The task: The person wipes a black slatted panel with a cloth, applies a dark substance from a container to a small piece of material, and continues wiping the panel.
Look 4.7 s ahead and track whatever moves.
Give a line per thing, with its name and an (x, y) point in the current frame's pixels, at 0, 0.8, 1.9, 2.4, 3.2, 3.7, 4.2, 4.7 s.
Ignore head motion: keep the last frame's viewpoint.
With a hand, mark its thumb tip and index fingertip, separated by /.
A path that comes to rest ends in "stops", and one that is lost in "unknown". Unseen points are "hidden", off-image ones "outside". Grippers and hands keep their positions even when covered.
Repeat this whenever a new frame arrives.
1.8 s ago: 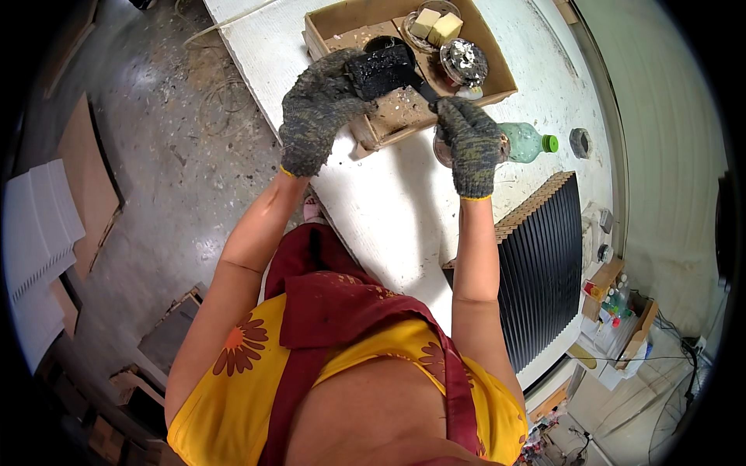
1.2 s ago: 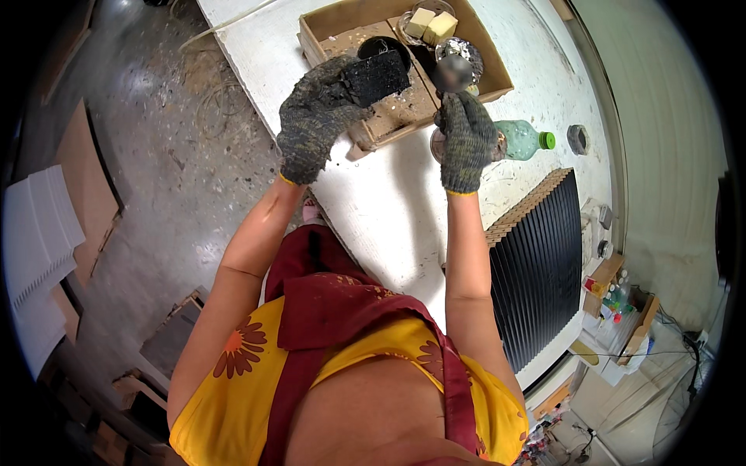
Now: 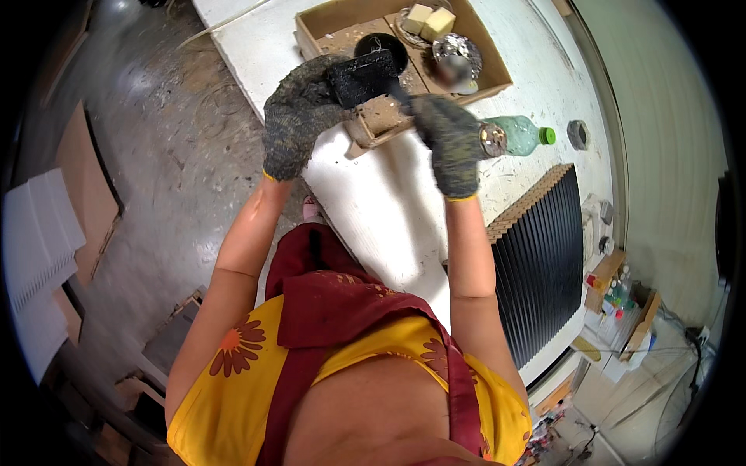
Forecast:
black-coated white sponge pad: (361, 78) (370, 83) (324, 76) (321, 103) (283, 119) (271, 138) (290, 135) (485, 296)
small dark brush: (397, 93) (403, 96) (472, 65) (472, 56) (457, 55) (457, 55) (457, 55) hidden
brown-stained plastic jar: (485, 140) (485, 140) (485, 140) (485, 140) (481, 106) (378, 53) (380, 46) (380, 46)
left hand: (345, 109)/(331, 61) (350, 112)/(336, 64) (314, 109)/(294, 68) (308, 132)/(291, 92) (274, 149)/(256, 115) (265, 167)/(246, 136) (288, 163)/(295, 118) (459, 314)/(478, 292)
right hand: (413, 108)/(414, 98) (413, 119)/(417, 97) (477, 93)/(480, 82) (479, 57)/(488, 71) (507, 116)/(542, 76) (395, 24)/(417, 0) (367, 164)/(420, 117) (467, 313)/(489, 286)

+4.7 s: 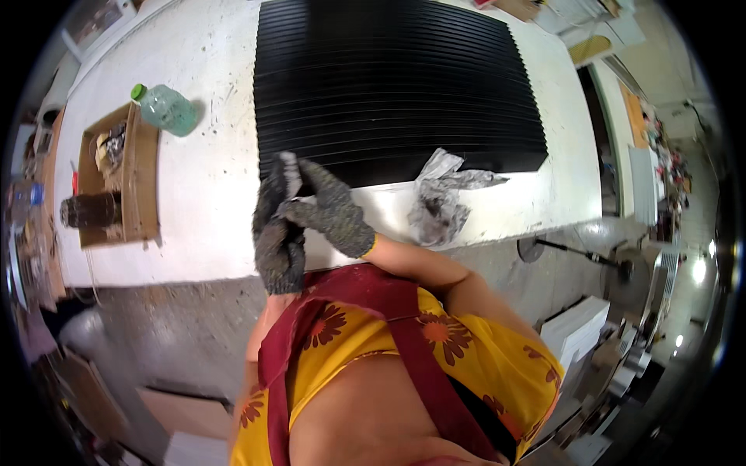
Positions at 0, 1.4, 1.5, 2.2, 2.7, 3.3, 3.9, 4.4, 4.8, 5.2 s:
black-coated white sponge pad: (288, 177) (399, 112) (398, 113) (391, 114) (388, 113) (389, 112) (392, 107) (389, 106) (294, 119) (292, 116)
stained white cloth: (443, 198) (356, 217) stops
left hand: (287, 222)/(275, 186) (346, 195)/(335, 185) stops
right hand: (281, 214)/(290, 164) (399, 126)/(395, 93) (398, 126)/(394, 93) (392, 126)/(385, 94) (392, 125)/(384, 92) (391, 124)/(382, 90) (393, 121)/(383, 88) (389, 119)/(382, 87) (304, 127)/(289, 99) (304, 124)/(284, 98)

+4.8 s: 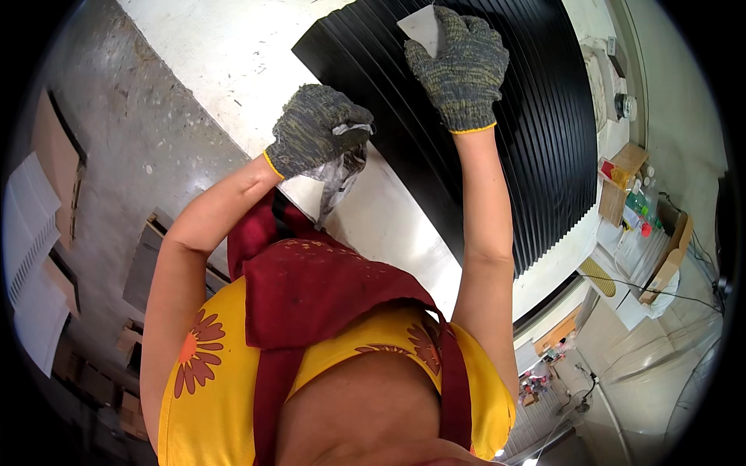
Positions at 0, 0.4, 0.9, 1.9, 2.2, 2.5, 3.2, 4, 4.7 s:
black-coated white sponge pad: (422, 29) (423, 25) (438, 27) (423, 26) (431, 30) (404, 19) (508, 196) (571, 182) (585, 217)
stained white cloth: (339, 172) (340, 169) (341, 170) (342, 170) (338, 171) (340, 165) (329, 158) (334, 159) (335, 163)
left hand: (363, 132)/(366, 119) (363, 131)/(366, 120) (363, 132)/(365, 121) (364, 131)/(366, 119) (363, 132)/(365, 120) (361, 128)/(363, 115) (344, 120)/(348, 107) (339, 115)/(340, 107) (337, 118)/(337, 109)
right hand: (417, 45)/(447, 14) (418, 42)/(443, 7) (424, 43)/(453, 9) (415, 40)/(442, 6) (419, 44)/(451, 12) (402, 34)/(429, 13) (490, 191)/(527, 193) (562, 183)/(566, 178) (584, 203)/(584, 201)

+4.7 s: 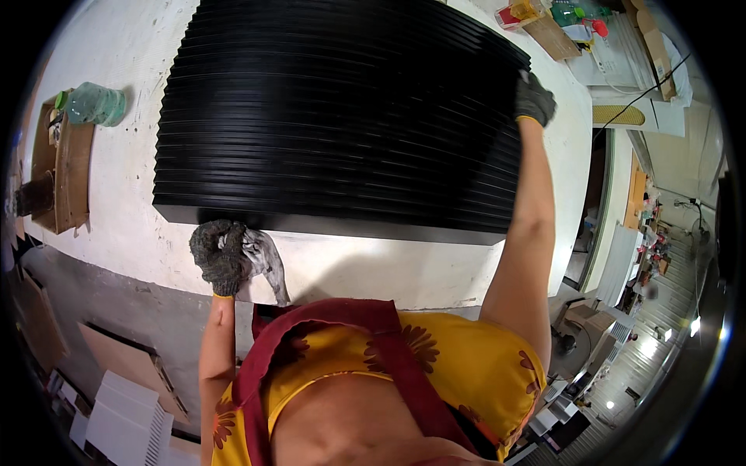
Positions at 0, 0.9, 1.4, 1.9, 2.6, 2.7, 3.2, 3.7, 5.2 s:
black-coated white sponge pad: (525, 78) (287, 159) (465, 27) (494, 45) (485, 89) (362, 138) (495, 110) (507, 104) (537, 215)
right hand: (509, 68)/(509, 66) (317, 143)/(301, 135) (464, 32)/(466, 35) (479, 37)/(480, 38) (483, 102)/(479, 91) (390, 147)/(379, 133) (487, 120)/(493, 110) (495, 100)/(502, 94) (527, 216)/(539, 209)

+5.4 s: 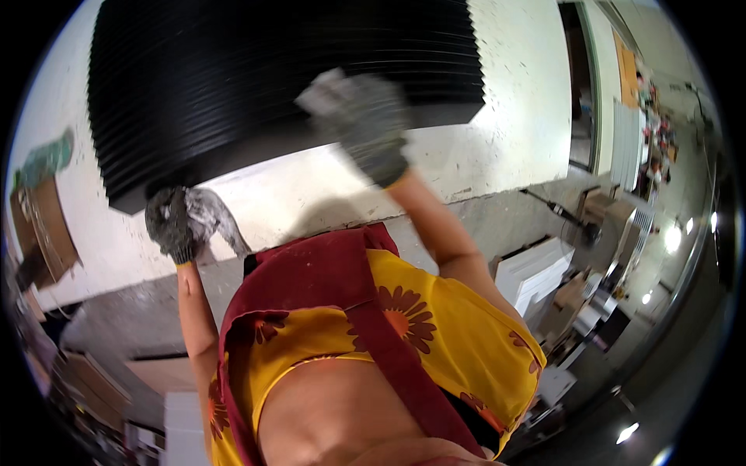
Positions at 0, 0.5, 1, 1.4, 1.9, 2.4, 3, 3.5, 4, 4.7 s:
black-coated white sponge pad: (323, 93) (502, 87) (506, 95) (314, 104) (177, 161) (108, 154) (97, 133) (90, 57) (104, 5) (94, 34)
stained white cloth: (210, 217) (205, 223) (208, 223) (156, 248) (164, 247) (160, 254) stops
left hand: (179, 193)/(170, 193) (176, 198)/(168, 197) (178, 202)/(170, 201) (137, 232)/(124, 225) (150, 198)/(127, 194) (147, 197)/(125, 188) (150, 199)/(125, 187) (152, 204)/(127, 188) (151, 207)/(124, 190) (153, 211)/(125, 191)
right hand: (345, 114)/(346, 85) (494, 89)/(500, 85) (502, 92)/(505, 90) (331, 113)/(304, 93) (195, 167)/(169, 166) (121, 160)/(99, 157) (104, 134)/(97, 127) (93, 68)/(90, 56) (102, 18)/(103, 5) (88, 41)/(97, 22)

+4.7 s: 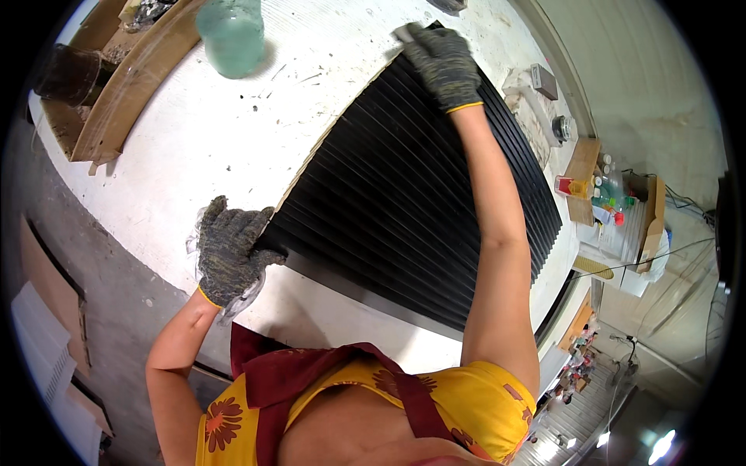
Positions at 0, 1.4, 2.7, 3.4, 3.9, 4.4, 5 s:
black-coated white sponge pad: (406, 35) (517, 131) (429, 124) (367, 226) (536, 171) (307, 218) (353, 214)
left hand: (278, 259)/(271, 211) (232, 237)/(229, 208) (235, 241)/(230, 211) (256, 246)/(246, 218) (257, 246)/(249, 217) (256, 244)/(249, 216) (263, 250)/(255, 218)
right hand: (404, 36)/(415, 25) (518, 133)/(525, 129) (435, 144)/(432, 140) (384, 234)/(384, 214) (536, 172)/(537, 171) (319, 228)/(315, 218) (388, 210)/(391, 191)

